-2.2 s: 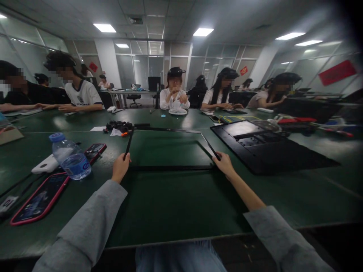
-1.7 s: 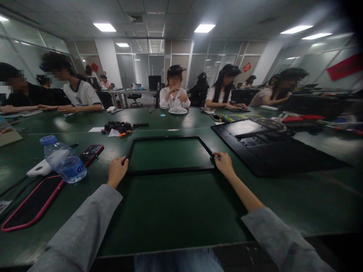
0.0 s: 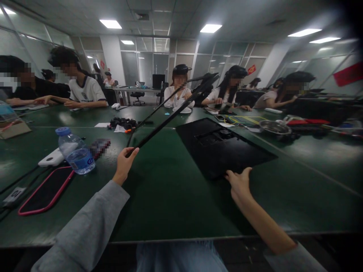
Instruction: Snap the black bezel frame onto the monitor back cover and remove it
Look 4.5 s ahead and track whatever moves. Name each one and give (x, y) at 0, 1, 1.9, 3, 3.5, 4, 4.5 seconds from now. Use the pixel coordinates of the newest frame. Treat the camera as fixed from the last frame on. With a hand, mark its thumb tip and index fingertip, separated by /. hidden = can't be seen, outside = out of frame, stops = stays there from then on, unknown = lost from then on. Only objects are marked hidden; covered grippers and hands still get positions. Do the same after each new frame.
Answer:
black monitor bezel frame: (170, 113) (177, 142) stops
black monitor back cover: (221, 146) (177, 143) stops
left hand: (138, 148)/(135, 149) (147, 158)/(142, 155) (145, 157)/(142, 151) (135, 151)/(132, 150) (147, 150)/(140, 136) (148, 152)/(142, 139) (142, 150)/(136, 140)
right hand: (224, 170)/(251, 166) (219, 151)/(220, 146) (222, 154)/(221, 149) (221, 152)/(221, 147) (218, 147)/(227, 136) (205, 151)/(207, 140) (209, 150)/(212, 141)

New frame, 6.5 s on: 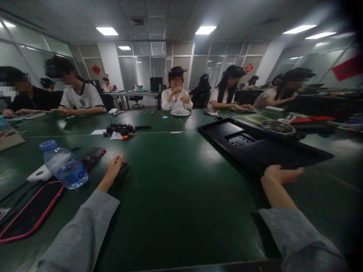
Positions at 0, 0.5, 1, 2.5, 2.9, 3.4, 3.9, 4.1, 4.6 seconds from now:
black monitor bezel frame: hidden (272, 149) (247, 119) (180, 137) (176, 137) (179, 134) (177, 137) (179, 139) (171, 146)
black monitor back cover: hidden (273, 149) (280, 150) stops
left hand: (125, 154)/(125, 156) (126, 154)/(127, 156) (125, 155)/(127, 155) (130, 156)/(131, 153) (126, 155)/(125, 152) (124, 154)/(122, 149) (128, 159)/(123, 150) (129, 159)/(123, 150) (126, 160)/(128, 154)

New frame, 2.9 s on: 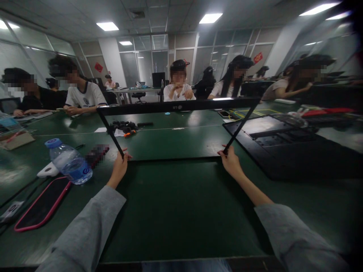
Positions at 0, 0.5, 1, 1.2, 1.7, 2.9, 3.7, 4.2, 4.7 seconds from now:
black monitor bezel frame: (178, 134) (180, 131) (178, 133) (180, 136) (172, 143) (173, 153) (178, 151) (183, 148) (182, 141)
left hand: (127, 152)/(127, 149) (126, 152)/(124, 146) (129, 156)/(125, 147) (131, 156)/(125, 147) (128, 157)/(129, 151) (125, 160)/(133, 158) (130, 162)/(133, 159) (125, 154)/(127, 147) (113, 142)/(117, 143)
right hand: (219, 151)/(221, 146) (225, 149)/(228, 142) (221, 152)/(224, 146) (222, 152)/(231, 142) (222, 153)/(222, 147) (222, 157)/(217, 154) (228, 156)/(226, 146) (241, 144)/(237, 144) (245, 138)/(238, 138)

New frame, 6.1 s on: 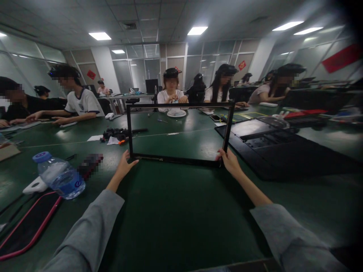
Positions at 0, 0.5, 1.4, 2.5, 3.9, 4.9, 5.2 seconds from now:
black monitor bezel frame: (179, 133) (180, 144) (178, 147) stops
left hand: (138, 160)/(128, 149) (141, 169)/(138, 159) (140, 172)/(142, 166) (145, 174)/(146, 168) (149, 175)/(149, 169) stops

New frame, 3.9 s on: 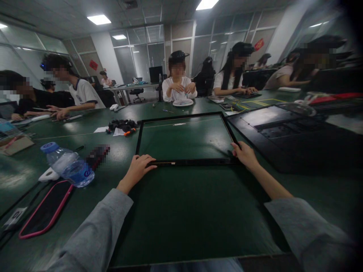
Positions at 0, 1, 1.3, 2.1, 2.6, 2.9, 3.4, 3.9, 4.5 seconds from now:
left hand: (155, 166)/(156, 160) (153, 166)/(157, 160) (154, 167)/(157, 161) (157, 167)/(159, 161) (162, 167)/(164, 160) (162, 166)/(164, 161) (167, 167)/(167, 161) (164, 168)/(166, 161) (163, 170)/(164, 161)

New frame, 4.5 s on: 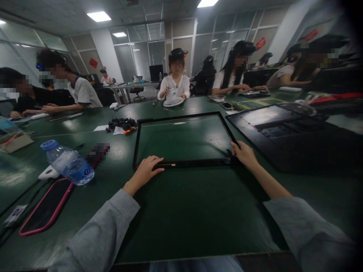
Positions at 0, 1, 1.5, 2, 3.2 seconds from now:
left hand: (163, 169)/(165, 159) (151, 170)/(152, 162) (143, 170)/(146, 163) stops

